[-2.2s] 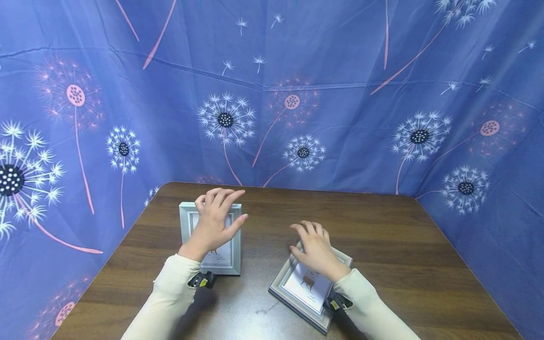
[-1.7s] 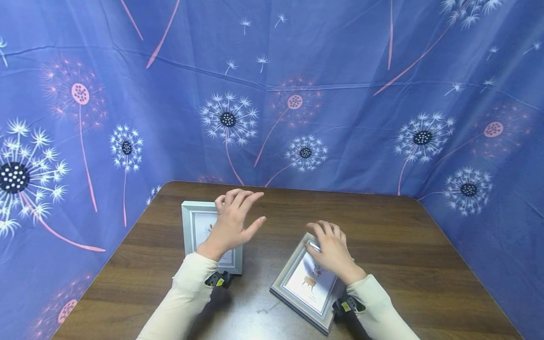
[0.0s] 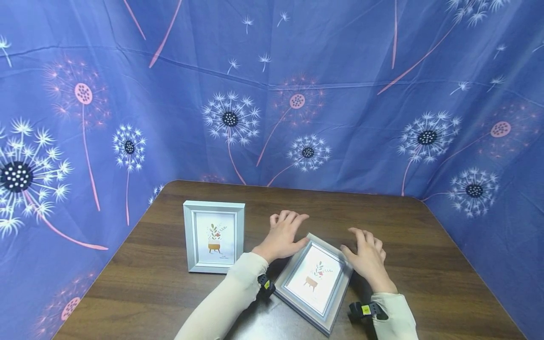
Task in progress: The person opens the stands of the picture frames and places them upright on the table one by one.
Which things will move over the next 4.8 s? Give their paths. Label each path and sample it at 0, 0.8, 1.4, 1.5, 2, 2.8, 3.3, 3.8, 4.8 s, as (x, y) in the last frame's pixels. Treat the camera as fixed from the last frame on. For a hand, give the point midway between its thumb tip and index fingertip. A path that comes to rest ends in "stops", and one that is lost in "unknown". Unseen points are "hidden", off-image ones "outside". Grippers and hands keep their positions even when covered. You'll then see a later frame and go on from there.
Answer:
left hand: (314, 229) (319, 236) (318, 240) (317, 241) (320, 240) (322, 243) (323, 243) (316, 241) (312, 235)
right hand: (353, 240) (366, 243) (371, 244) (373, 244) (373, 248) (382, 252) (383, 252) (385, 251) (392, 243)

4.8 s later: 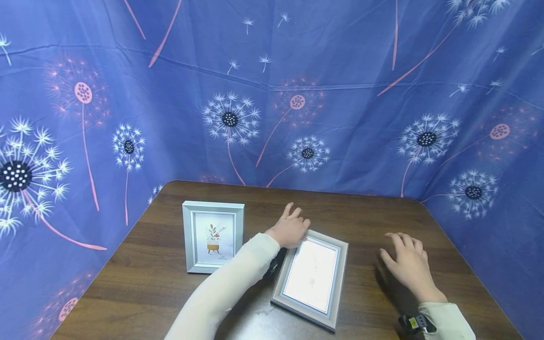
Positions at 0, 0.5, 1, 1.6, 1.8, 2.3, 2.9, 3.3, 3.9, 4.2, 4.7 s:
silver picture frame with plant print: (311, 276) (313, 273) (313, 272) (315, 273) (317, 273) (320, 272) (323, 268) (321, 266) (318, 263) (314, 261) (308, 258)
left hand: (311, 236) (314, 231) (315, 227) (317, 227) (320, 227) (325, 227) (328, 229) (328, 229) (326, 229) (325, 230) (321, 230)
right hand: (391, 245) (398, 242) (400, 238) (402, 235) (400, 236) (402, 238) (395, 239) (393, 242) (389, 244) (387, 243) (382, 242)

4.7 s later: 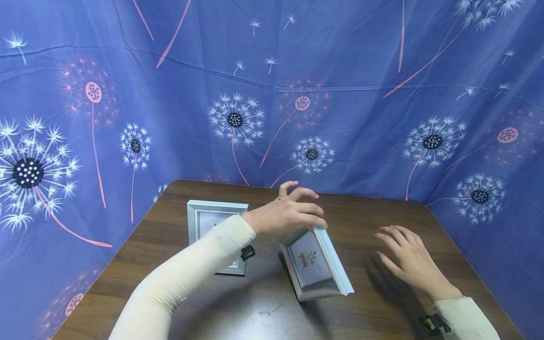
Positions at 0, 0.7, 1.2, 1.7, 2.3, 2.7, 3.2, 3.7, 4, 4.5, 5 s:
silver picture frame with plant print: (311, 259) (308, 261) (305, 264) (302, 266) (302, 267) (302, 267) (304, 267) stops
left hand: (324, 231) (316, 230) (316, 234) (313, 236) (310, 234) (312, 234) (313, 235) (313, 236) (314, 235) stops
right hand: (385, 245) (382, 245) (378, 245) (374, 245) (365, 246) (355, 245) (342, 247) (331, 249) (326, 248) (321, 246) (320, 246)

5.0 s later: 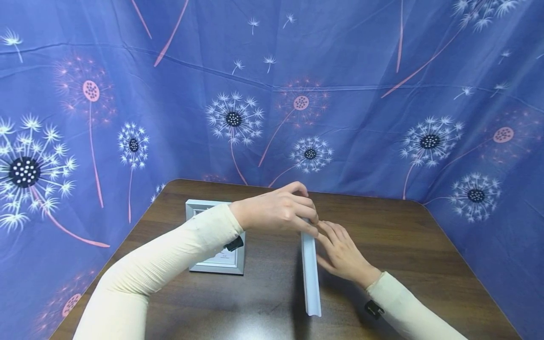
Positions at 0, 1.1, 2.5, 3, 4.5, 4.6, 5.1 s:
right hand: (320, 246) (320, 247) (326, 248) (330, 249) (336, 248) (338, 247) (345, 244)

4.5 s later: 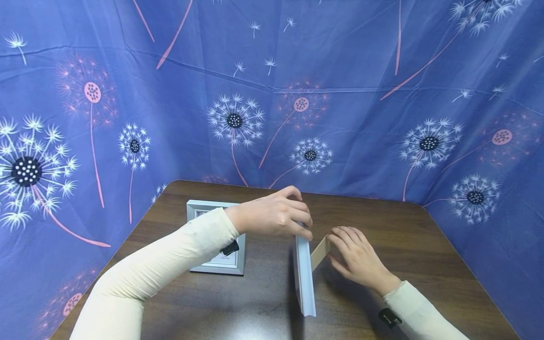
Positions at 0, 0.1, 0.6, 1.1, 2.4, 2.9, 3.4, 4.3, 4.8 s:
silver picture frame with plant print: (303, 269) (303, 269) (302, 267) (301, 262) (300, 253) (301, 249) (302, 246) (303, 241) (301, 236)
left hand: (313, 239) (312, 239) (311, 237) (306, 231) (305, 225) (305, 223) (305, 219) (302, 211) (297, 205)
right hand: (335, 248) (337, 248) (344, 245) (349, 243) (364, 240) (368, 241) (369, 242) stops

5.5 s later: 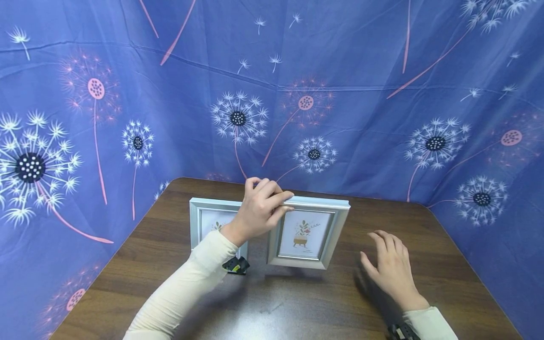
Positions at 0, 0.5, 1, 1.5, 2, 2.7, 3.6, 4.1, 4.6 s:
right hand: (375, 245) (375, 246) (370, 246) (363, 246) (353, 247) (345, 249) (344, 252) (343, 255) (342, 259)

